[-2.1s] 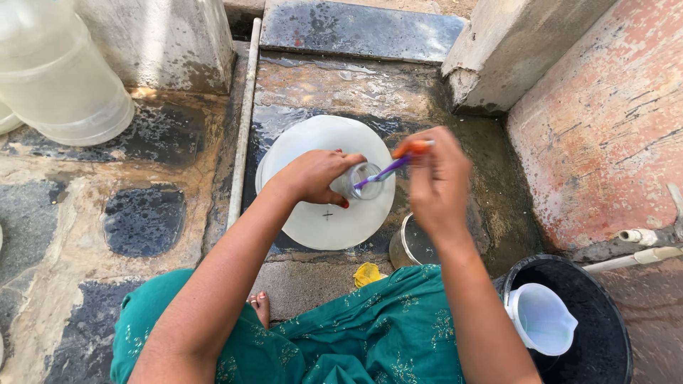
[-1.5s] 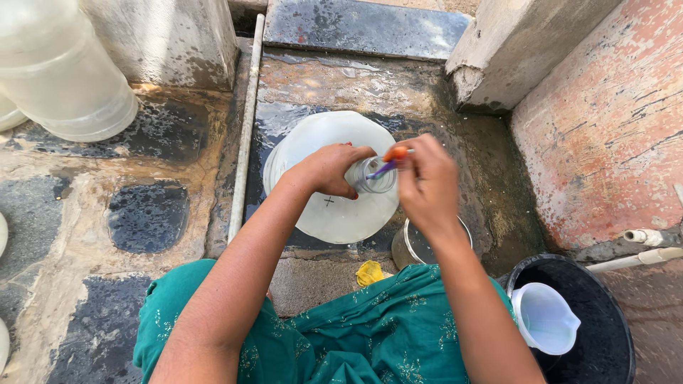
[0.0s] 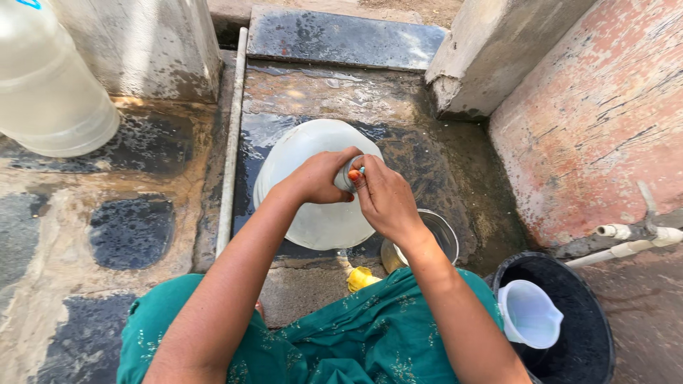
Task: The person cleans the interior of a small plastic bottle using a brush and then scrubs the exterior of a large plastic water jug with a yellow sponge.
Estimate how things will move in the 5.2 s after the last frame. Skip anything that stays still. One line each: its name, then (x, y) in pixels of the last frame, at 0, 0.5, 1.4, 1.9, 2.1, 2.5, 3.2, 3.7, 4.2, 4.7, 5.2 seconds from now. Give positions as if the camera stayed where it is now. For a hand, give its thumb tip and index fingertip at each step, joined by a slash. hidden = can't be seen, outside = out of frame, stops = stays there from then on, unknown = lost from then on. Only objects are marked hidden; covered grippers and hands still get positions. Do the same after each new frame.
purple and teal toothbrush: (361, 172) (358, 172) (359, 171) (357, 165) (366, 144) (355, 161) (367, 161) (356, 167) (353, 168) (352, 164) (348, 162)
left hand: (350, 202)/(360, 157) (349, 202)/(359, 163) (345, 200)/(357, 162) (343, 198)/(358, 158) (343, 196)/(353, 160) (343, 194)/(350, 155) (363, 197)/(348, 146) (344, 204)/(349, 154) (340, 200)/(348, 155) (343, 197)/(347, 155) (344, 197)/(342, 147)
right hand: (354, 175)/(357, 169) (353, 174)/(359, 170) (360, 158)/(359, 154) (361, 152)/(358, 150) (371, 122)/(366, 131) (354, 148)/(355, 149) (373, 142)/(370, 143) (356, 151)/(357, 153) (354, 151)/(355, 151) (355, 147)/(355, 144) (353, 147)/(352, 145)

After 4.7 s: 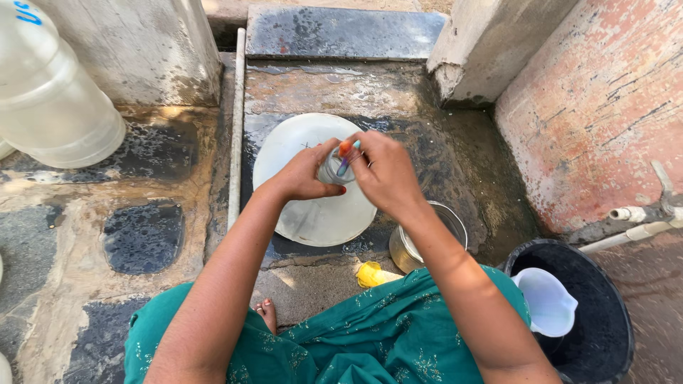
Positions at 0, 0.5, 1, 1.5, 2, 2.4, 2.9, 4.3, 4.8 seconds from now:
purple and teal toothbrush: (347, 160) (343, 158) (361, 156) (381, 152) (381, 156) (372, 169) (365, 161) (360, 171) (366, 167)
left hand: (342, 194)/(343, 151) (342, 194)/(338, 143) (344, 198)/(349, 145) (339, 193)/(349, 146) (336, 193)/(347, 149) (338, 193)/(354, 153) (368, 186)/(355, 140) (342, 203)/(361, 157) (342, 200)/(360, 151)
right hand: (349, 143)/(349, 140) (347, 143)/(346, 141) (366, 140)/(364, 145) (399, 131)/(393, 142) (395, 130)/(391, 147) (386, 150)/(386, 156) (372, 138)/(371, 151) (361, 148)/(363, 158) (372, 148)/(373, 152)

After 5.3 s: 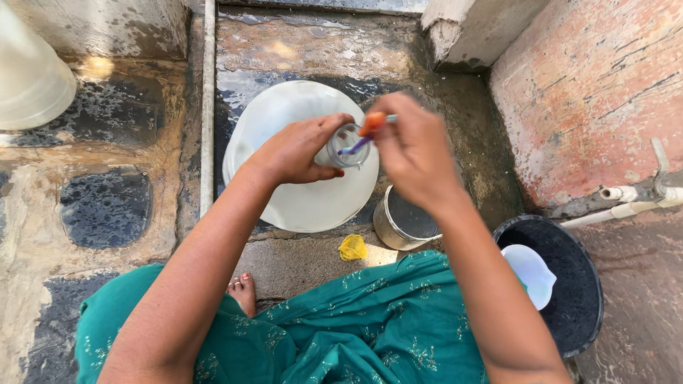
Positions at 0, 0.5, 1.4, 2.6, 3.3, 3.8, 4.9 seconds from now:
purple and teal toothbrush: (364, 140) (364, 145) (378, 138) (369, 146) (346, 145) (343, 145) (339, 152)
left hand: (339, 176)/(349, 122) (339, 180)/(356, 133) (358, 172)/(343, 128) (331, 178)/(352, 135) (340, 168)/(342, 121) (344, 166)/(337, 117) (333, 174)/(344, 120)
right hand: (371, 114)/(371, 126) (380, 118)/(378, 131) (407, 109)/(401, 127) (415, 120)/(407, 135) (350, 121)/(352, 127) (353, 119)/(352, 124) (348, 131)/(349, 132)

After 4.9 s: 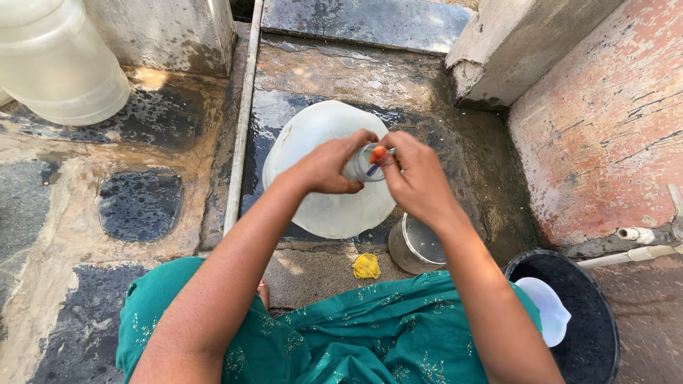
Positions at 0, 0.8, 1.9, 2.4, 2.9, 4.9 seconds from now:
large translucent plastic water jug: (330, 170) (331, 173) (327, 169) (318, 160) (309, 152) hidden
purple and teal toothbrush: (377, 164) (375, 168) (377, 175) (457, 205) (430, 242) (430, 242)
right hand: (381, 149)/(381, 149) (382, 146)/(381, 148) (386, 178)/(383, 173) (457, 187)/(452, 187) (357, 259)/(359, 255) (378, 230)/(380, 224)

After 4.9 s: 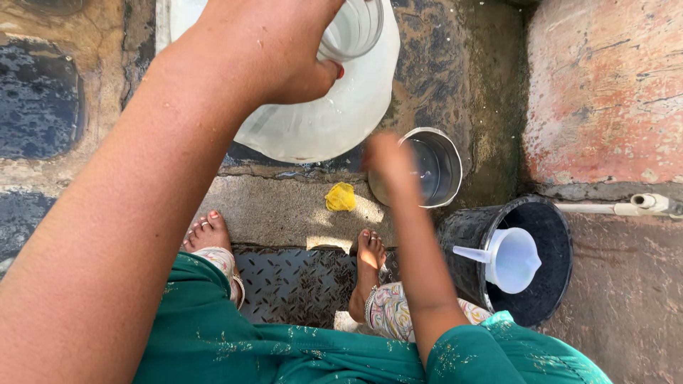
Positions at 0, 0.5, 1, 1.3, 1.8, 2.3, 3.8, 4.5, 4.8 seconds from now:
large translucent plastic water jug: hidden (289, 65) (258, 95) (263, 92) (288, 112) (302, 109) (272, 82) (273, 57) (274, 58)
yellow sponge: (340, 197) (339, 170) (328, 95) (340, 78) (405, 59) (402, 44) (357, 54) (332, 92) (303, 121)
right hand: (371, 168)/(374, 159) (352, 168)/(354, 165) (339, 120)/(337, 106) (342, 88)/(342, 79) (399, 77)/(402, 59) (401, 71)/(402, 27) (338, 95)/(358, 34) (297, 148)/(340, 83) (247, 182)/(301, 113)

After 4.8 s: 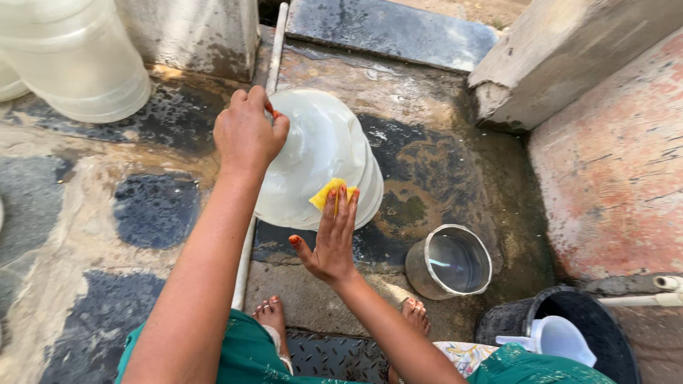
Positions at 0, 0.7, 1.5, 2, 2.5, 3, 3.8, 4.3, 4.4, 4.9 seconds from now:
large translucent plastic water jug: (315, 162) (312, 164) (313, 164) (314, 169) (312, 182) (310, 179) (304, 174) stops
yellow sponge: (332, 194) (339, 174) (377, 190) (357, 161) (339, 121) (354, 162) (390, 202) (360, 161) (317, 168) (374, 178)
left hand: (276, 114)/(263, 110) (266, 127)/(251, 117) (258, 126)/(247, 117) (256, 131)/(242, 124) (266, 140)/(252, 132) (248, 139)/(236, 132) (232, 133)/(216, 130) (226, 129)/(213, 125) (225, 129)/(212, 125) (220, 129)/(206, 126)
right hand: (292, 240)/(331, 193) (332, 221)/(348, 174) (367, 206)/(376, 187) (364, 192)/(361, 165) (381, 135)/(338, 118) (376, 174)/(357, 161) (396, 203)/(385, 199) (374, 185)/(360, 166) (333, 206)/(329, 168) (362, 199)/(371, 182)

